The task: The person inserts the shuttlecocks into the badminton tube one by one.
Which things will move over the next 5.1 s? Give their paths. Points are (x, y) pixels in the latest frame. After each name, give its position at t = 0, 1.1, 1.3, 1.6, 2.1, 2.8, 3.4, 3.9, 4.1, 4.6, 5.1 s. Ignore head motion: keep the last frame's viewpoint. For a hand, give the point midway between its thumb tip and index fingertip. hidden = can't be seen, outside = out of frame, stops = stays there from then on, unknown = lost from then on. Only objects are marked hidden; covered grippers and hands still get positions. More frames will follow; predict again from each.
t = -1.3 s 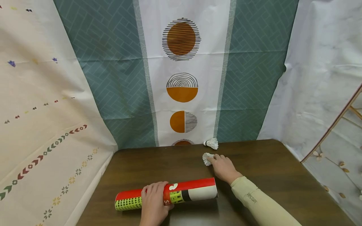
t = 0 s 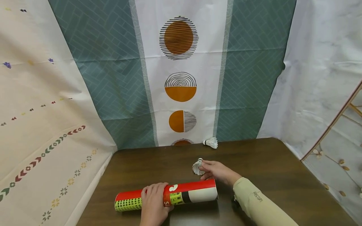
white feather shuttlecock: (199, 166) (236, 177) (230, 182) (222, 187) hidden hidden hidden hidden hidden hidden hidden
right hand: (200, 165) (239, 174) (234, 180) (225, 186) (216, 190) (213, 191) (209, 193) (230, 177) (230, 164) (214, 141) (211, 144)

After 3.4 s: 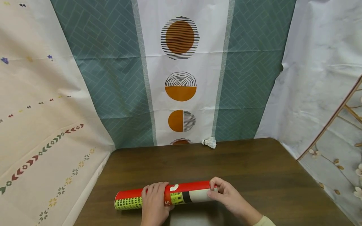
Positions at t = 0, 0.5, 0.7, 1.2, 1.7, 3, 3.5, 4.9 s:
red and yellow badminton tube: (166, 195) (168, 198) (169, 199) (169, 199) (170, 199) (173, 189) (181, 187) hidden
left hand: (169, 197) (171, 200) (172, 201) (173, 201) (173, 202) (176, 191) (167, 195) unknown
right hand: (209, 192) (230, 176) (229, 164) (213, 141) (210, 144) (216, 176) (222, 165) unknown

